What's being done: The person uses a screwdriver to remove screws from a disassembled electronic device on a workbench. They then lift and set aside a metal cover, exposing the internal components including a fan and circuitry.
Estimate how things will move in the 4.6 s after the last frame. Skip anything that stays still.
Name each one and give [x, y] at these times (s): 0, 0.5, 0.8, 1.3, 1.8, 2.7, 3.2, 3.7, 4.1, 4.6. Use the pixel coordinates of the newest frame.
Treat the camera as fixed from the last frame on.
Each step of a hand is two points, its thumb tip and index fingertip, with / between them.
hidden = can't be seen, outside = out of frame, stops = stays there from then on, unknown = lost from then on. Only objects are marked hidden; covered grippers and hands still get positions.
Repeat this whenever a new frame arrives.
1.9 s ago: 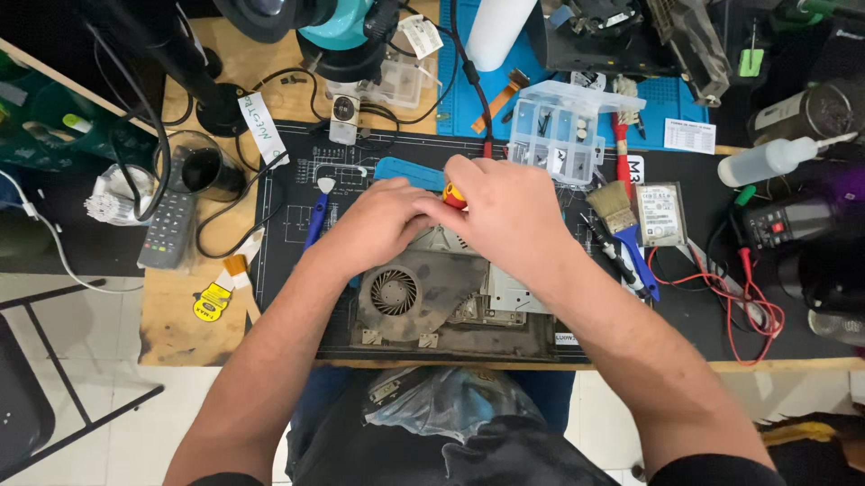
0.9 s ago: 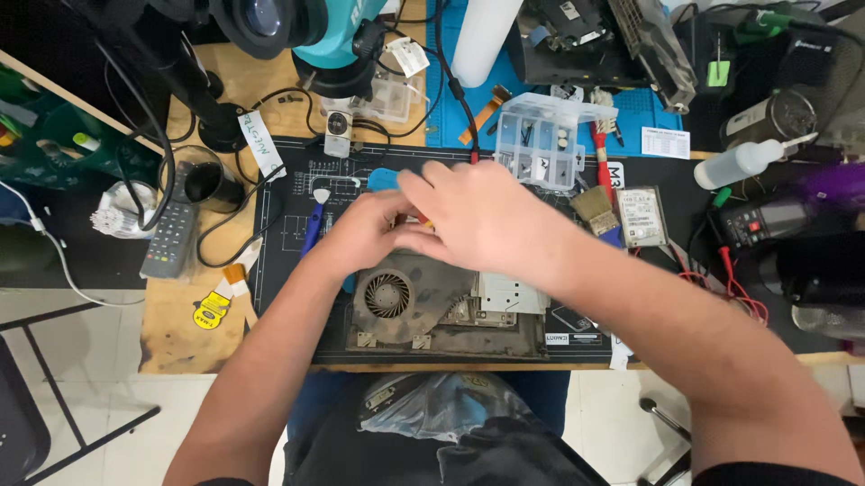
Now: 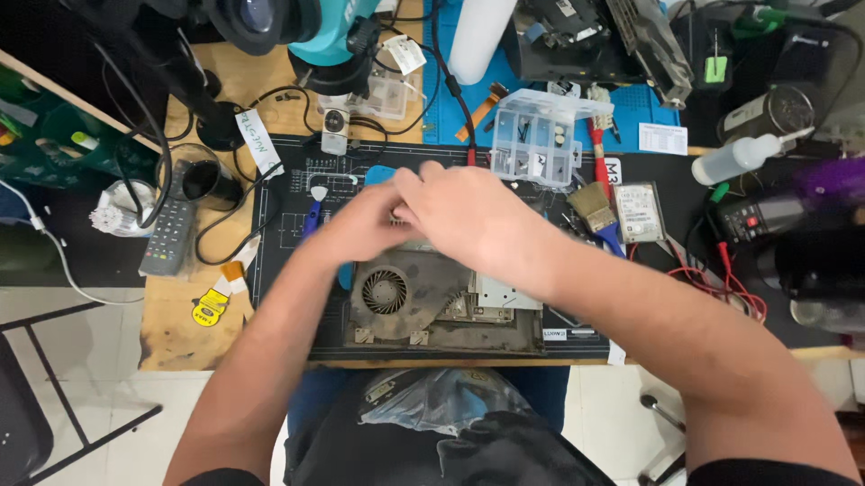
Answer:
red and yellow screwdriver: hidden hidden [419, 215] hidden hidden [485, 175] [591, 297] [593, 316] [594, 325] [569, 272]
left hand: [427, 228]/[424, 217] [441, 223]/[428, 202] [425, 230]/[424, 228] [425, 220]/[420, 220] [424, 227]/[414, 225] [418, 214]/[421, 210] [508, 200]/[504, 197] [524, 158]/[515, 161] [547, 137]/[536, 143] [414, 212]/[420, 201]
right hand: [410, 215]/[416, 193] [421, 228]/[415, 207] [410, 227]/[412, 200] [398, 220]/[420, 207] [417, 228]/[397, 204] [489, 179]/[481, 136] [548, 255]/[549, 236] [559, 275]/[558, 254] [561, 279]/[558, 258] [552, 289]/[569, 244]

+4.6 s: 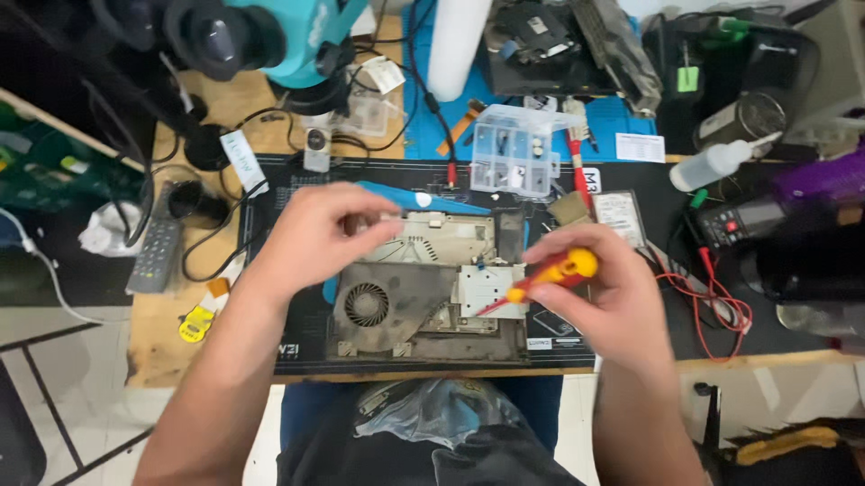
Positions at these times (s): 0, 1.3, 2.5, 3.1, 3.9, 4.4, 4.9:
red and yellow screwdriver: [543, 278] [366, 235] [367, 240] [368, 240] hidden hidden hidden
left hand: [393, 223]/[399, 213] [363, 250]/[378, 239] [361, 256]/[377, 247] [362, 256]/[369, 253] [356, 261]/[366, 261] [360, 261]/[365, 269] [356, 263]/[370, 259]
right hand: [528, 295]/[543, 251] [351, 249]/[357, 231] [351, 252]/[352, 235] [352, 258]/[360, 238] [349, 274]/[369, 258] [364, 275]/[352, 275] [359, 271]/[354, 264]

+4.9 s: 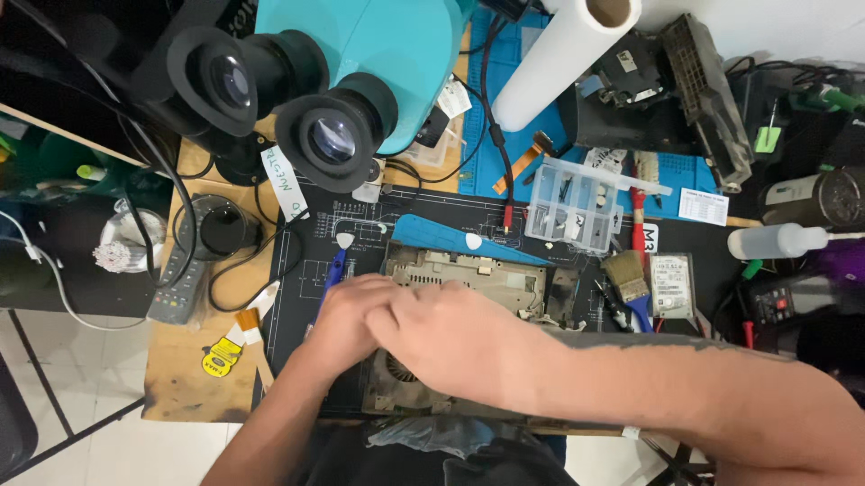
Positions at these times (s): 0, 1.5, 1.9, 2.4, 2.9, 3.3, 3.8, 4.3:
red and yellow screwdriver: hidden [405, 311] [447, 303] [497, 293] [543, 283] [626, 335] [645, 354] [601, 383]
left hand: [394, 306]/[409, 304] [396, 313]/[400, 313] [403, 312]/[399, 313] [405, 321]/[398, 295] [437, 295]/[447, 289] [548, 230]/[534, 237] [527, 252]/[521, 236] [402, 330]/[406, 315]
right hand: [408, 336]/[403, 327] [427, 341]/[411, 341] [411, 353]/[393, 327] [403, 323]/[386, 319] [555, 292]/[574, 260] [643, 339]/[664, 320] [660, 362]/[682, 339] [600, 385]/[617, 363]

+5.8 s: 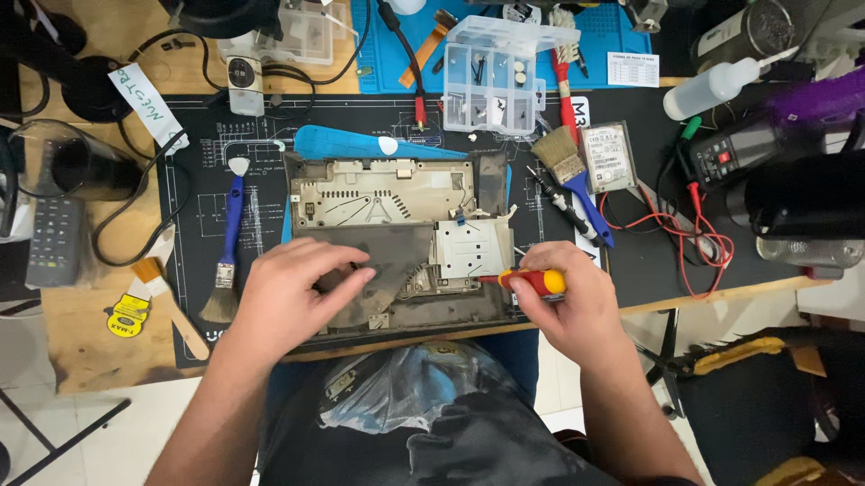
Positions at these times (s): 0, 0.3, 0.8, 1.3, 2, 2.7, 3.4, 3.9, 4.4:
red and yellow screwdriver: [524, 279] [519, 291] [504, 290] [488, 288] [489, 288] [489, 288] [552, 256] [595, 243] [592, 246]
left hand: [363, 270]/[364, 261] [415, 281]/[421, 271] [479, 288]/[471, 293] [479, 285]/[477, 279] [498, 286]/[471, 279] [493, 288]/[468, 276] [474, 271]/[468, 265] [480, 121]/[466, 140] [506, 133]/[495, 118]
right hand: [515, 284]/[531, 262] [510, 301]/[512, 283] [498, 323]/[489, 302] [480, 302]/[493, 278] [510, 305]/[486, 295] [527, 303]/[473, 268] [568, 269]/[571, 234] [608, 248]/[643, 224] [603, 250]/[634, 227]

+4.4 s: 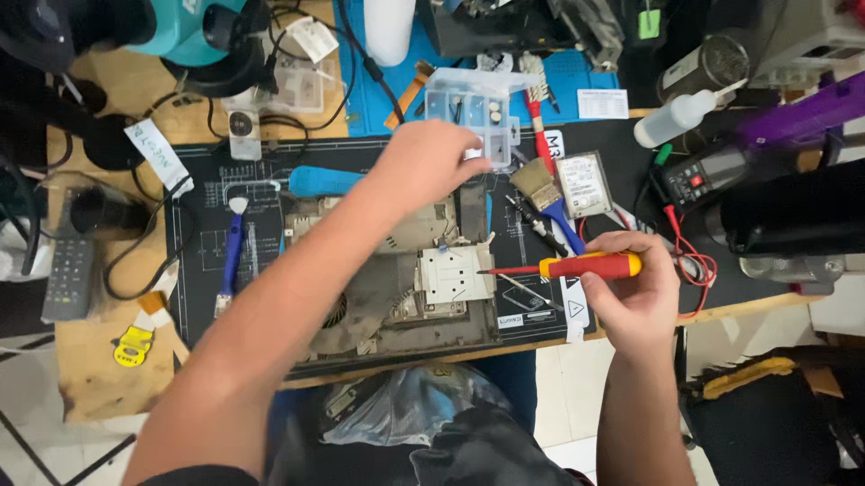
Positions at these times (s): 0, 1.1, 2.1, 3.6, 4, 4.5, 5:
red and yellow screwdriver: [569, 267] [462, 305] [427, 322] [419, 326] [390, 330] hidden hidden
left hand: [483, 166]/[474, 152] [393, 319]/[396, 315] [361, 323]/[359, 325] [357, 322]/[359, 322] [388, 344]/[390, 313] [394, 337]/[396, 307] [418, 364]/[409, 296]
right hand: [579, 271]/[607, 248] [455, 313]/[467, 291] [424, 327]/[433, 312] [413, 332]/[419, 320] [382, 370]/[409, 329] [398, 352]/[377, 344] [375, 352]/[388, 321]

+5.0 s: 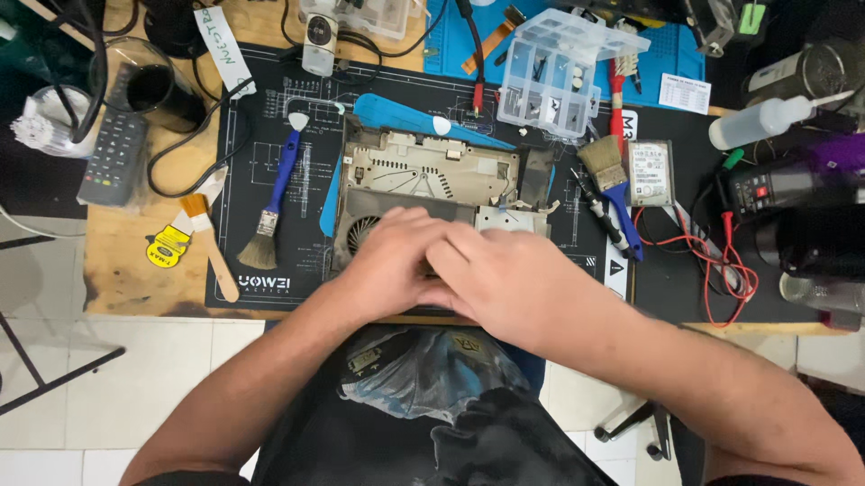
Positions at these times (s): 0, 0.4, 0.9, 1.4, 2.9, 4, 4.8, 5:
red and yellow screwdriver: hidden hidden hidden hidden [607, 252] [401, 255] [328, 261] [327, 262]
left hand: [468, 317]/[463, 250] [454, 297]/[454, 256] [461, 293]/[440, 265] [444, 290]/[425, 253] [533, 104]/[514, 111] [336, 260]/[334, 232] [335, 270]/[337, 254] [336, 270]/[337, 255]
right hand: [429, 297]/[450, 266] [438, 285]/[444, 284] [437, 283]/[454, 284] [432, 275]/[448, 276] [625, 246]/[648, 230] [383, 275]/[397, 241] [316, 275]/[316, 253] [314, 276]/[314, 254]

